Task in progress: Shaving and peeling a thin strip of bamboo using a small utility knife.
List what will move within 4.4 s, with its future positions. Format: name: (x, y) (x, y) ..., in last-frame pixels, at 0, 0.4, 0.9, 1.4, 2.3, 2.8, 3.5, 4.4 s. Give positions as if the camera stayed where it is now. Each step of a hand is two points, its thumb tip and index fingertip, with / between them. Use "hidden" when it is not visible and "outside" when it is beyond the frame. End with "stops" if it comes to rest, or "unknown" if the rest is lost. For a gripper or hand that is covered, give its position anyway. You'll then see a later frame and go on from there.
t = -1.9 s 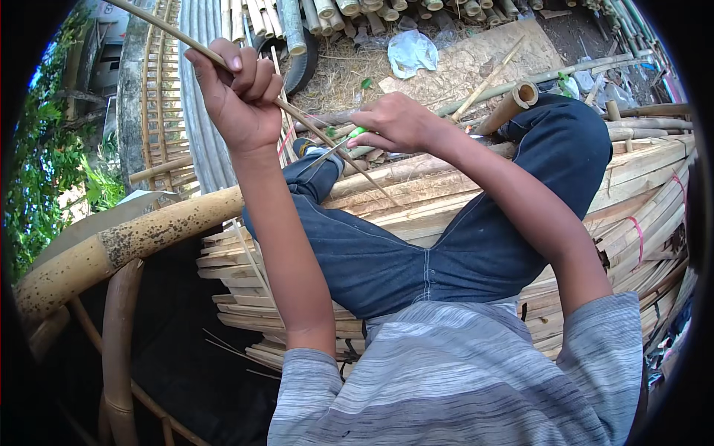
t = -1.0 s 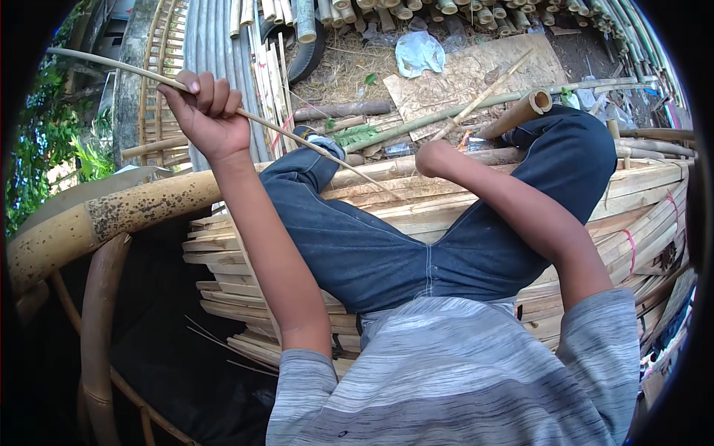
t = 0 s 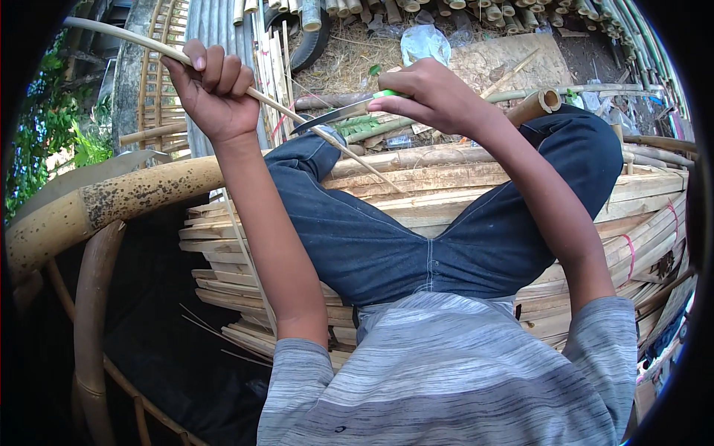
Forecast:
long thin bamboo strip: (215, 74) (224, 60) (242, 42) (249, 19) (254, 21) (227, 42) (231, 43) (264, 28)
green-handled utility knife: (366, 105) (358, 150) (355, 124) (364, 117) (384, 160) (363, 135) (357, 129) (382, 145)
left hand: (160, 62)/(196, 70) (171, 44)/(208, 54) (183, 24)/(219, 42) (210, 5)/(249, 20) (210, 2)/(247, 22) (195, 22)/(213, 51) (206, 17)/(212, 49) outside/(236, 22)
right hand: (372, 108)/(402, 99) (367, 162)/(386, 142) (366, 143)/(386, 124) (369, 127)/(392, 116) (389, 167)/(404, 147) (365, 148)/(387, 129) (363, 142)/(386, 125) (383, 155)/(404, 141)

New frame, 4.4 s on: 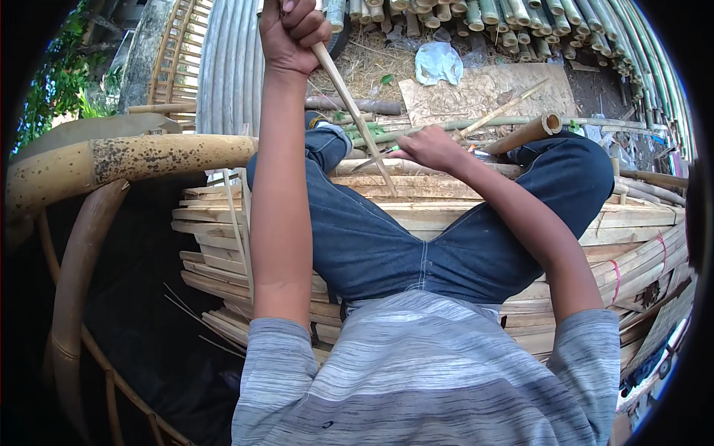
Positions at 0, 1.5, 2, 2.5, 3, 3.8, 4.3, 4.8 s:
long thin bamboo strip: (303, 25) (335, 57) (319, 61) (274, 53) (239, 141) (239, 86) hidden hidden
green-handled utility knife: (388, 152) (389, 153) (397, 167) (452, 130) (419, 188) (424, 164) (436, 165) (439, 173)
left hand: outside/(280, 14) outside outside/(281, 6) (239, 19)/(272, 26) (189, 140)/(242, 144) (281, 58)/(294, 120) (428, 78)/(433, 101) (441, 161)/(433, 188)
right hand: (388, 161)/(410, 150) (395, 158)/(414, 146) (399, 173)/(413, 161) (447, 132)/(460, 154) (421, 178)/(416, 199) (430, 161)/(422, 186) (440, 161)/(431, 180) (445, 160)/(435, 182)

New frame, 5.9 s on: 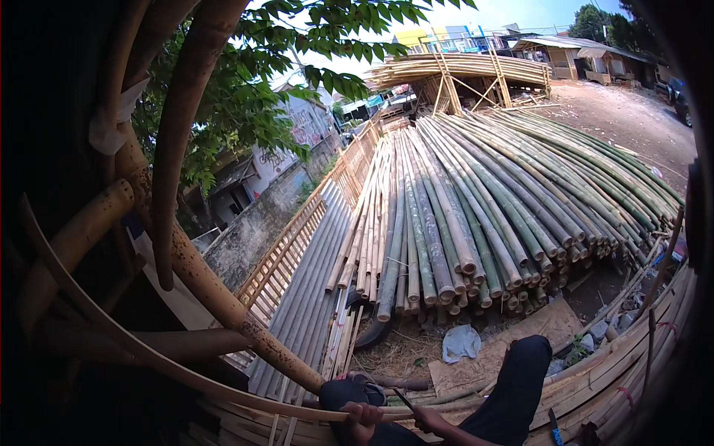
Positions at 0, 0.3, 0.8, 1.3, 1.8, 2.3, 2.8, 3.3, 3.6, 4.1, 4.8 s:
long thin bamboo strip: (206, 386) (296, 423) (342, 418) (345, 408) (341, 405) (365, 407) (349, 409) (358, 410) (356, 413) (354, 414) (341, 406)
green-handled utility knife: (414, 409) (407, 413) (408, 412) (391, 405) (386, 398) (411, 405) (400, 407) (396, 406) (404, 409) (402, 412) (412, 407)
left hand: (349, 407)/(353, 418) (348, 411)/(353, 423) (348, 413)/(350, 426) (353, 399)/(357, 414) (352, 398)/(355, 413) (372, 402)/(369, 413) (353, 404)/(357, 417) (366, 405)/(365, 418) (362, 410)/(363, 421) (358, 410)/(363, 421) (343, 399)/(349, 413)
right hand: (412, 404)/(415, 419) (409, 412)/(414, 430) (410, 418)/(418, 434) (396, 411)/(403, 429) (394, 405)/(404, 424) (413, 415)/(414, 420) (404, 419)/(405, 425) (400, 418)/(401, 426) (406, 421)/(413, 432) (406, 426)/(405, 428) (414, 417)/(412, 431)

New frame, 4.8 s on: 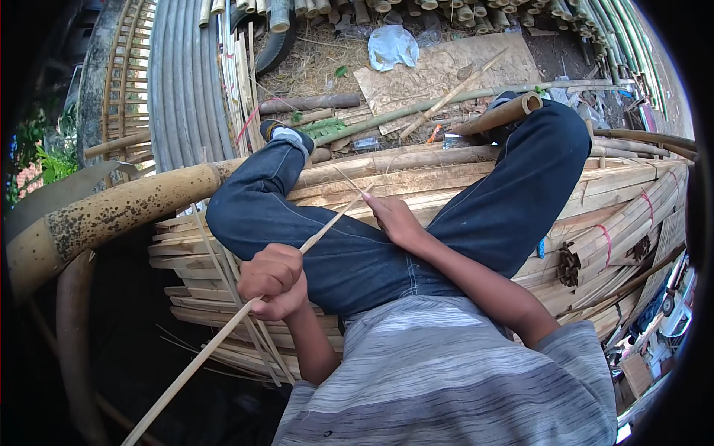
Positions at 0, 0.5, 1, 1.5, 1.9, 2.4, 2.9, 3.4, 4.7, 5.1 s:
long thin bamboo strip: (253, 303) (230, 294) (228, 287) (232, 280) (222, 285) (207, 270) (213, 270) (216, 270) (217, 271) (220, 278)
green-handled utility knife: (363, 193) (354, 200) (401, 185) (356, 206) (369, 197) (416, 213) (420, 216) (420, 216) (420, 216) (411, 195)
left hand: (247, 311)/(273, 292) (217, 291)/(251, 285) (221, 281)/(252, 276) (228, 271)/(256, 273) (220, 269)/(249, 275) (202, 250)/(232, 262) (210, 249)/(241, 262) (216, 249)/(247, 262) (218, 249)/(248, 262) (223, 254)/(249, 267)
right hand: (368, 200)/(369, 217) (361, 200)/(357, 228) (409, 182)/(405, 216) (360, 209)/(350, 227) (367, 201)/(358, 218) (417, 215)/(429, 209) (374, 223)/(376, 213) (340, 228)/(341, 213) (378, 194)/(379, 194) (413, 188)/(415, 184)

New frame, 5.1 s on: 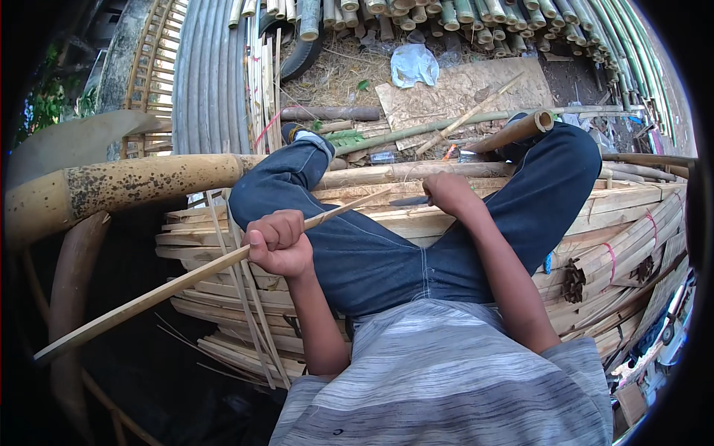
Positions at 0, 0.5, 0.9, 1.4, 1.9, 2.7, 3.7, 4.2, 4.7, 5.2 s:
long thin bamboo strip: (241, 254) (239, 269) (279, 302) (307, 303) (290, 295) (281, 279) (271, 263) (281, 263) (284, 266) (274, 273)
green-handled utility knife: (428, 200) (395, 193) (372, 205) (367, 211) (360, 209) (382, 193) (380, 189) (381, 189) (362, 197) (362, 204)
left hand: (249, 230)/(271, 248) (241, 246)/(267, 261) (293, 286)/(298, 289) (331, 291)/(327, 289) (311, 282)/(313, 284) (293, 261)/(299, 273) (285, 242)/(292, 258) (296, 238)/(302, 256) (303, 240)/(306, 258) (290, 245)/(298, 263)
right hand: (429, 196)/(431, 193) (391, 196)/(402, 198) (372, 210)/(386, 227) (374, 215)/(381, 225) (367, 208)/(384, 233) (373, 198)/(387, 212) (375, 195)/(388, 218) (377, 194)/(388, 210) (369, 200)/(382, 221) (366, 208)/(381, 231)

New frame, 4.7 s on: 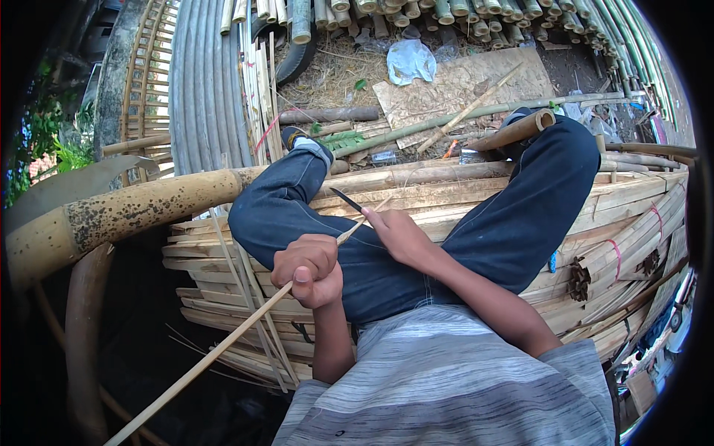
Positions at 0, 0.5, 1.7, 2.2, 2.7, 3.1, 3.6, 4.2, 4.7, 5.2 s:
long thin bamboo strip: (286, 289) (277, 294) (262, 293) (268, 301) (279, 298) (278, 298) (275, 298) (272, 292) (272, 303) (265, 293)
green-handled utility knife: (363, 211) (362, 217) (367, 209) (346, 216) (375, 206) (357, 212) (360, 210) (361, 207) (366, 211) (389, 204)
left hand: (303, 265)/(307, 278) (291, 270)/(300, 282) (260, 262)/(288, 278) (273, 280)/(294, 289) (287, 287)/(298, 288) (289, 282)/(298, 288) (280, 279)/(294, 286) (278, 275)/(295, 283) (277, 289)/(292, 293) (276, 274)/(287, 284)
right hand: (371, 210)/(385, 229) (368, 219)/(384, 240) (363, 216)/(376, 236) (361, 215)/(377, 237) (374, 204)/(391, 230) (365, 209)/(382, 234) (365, 206)/(383, 233) (367, 206)/(379, 231) (374, 211)/(390, 231) (388, 207)/(406, 220)

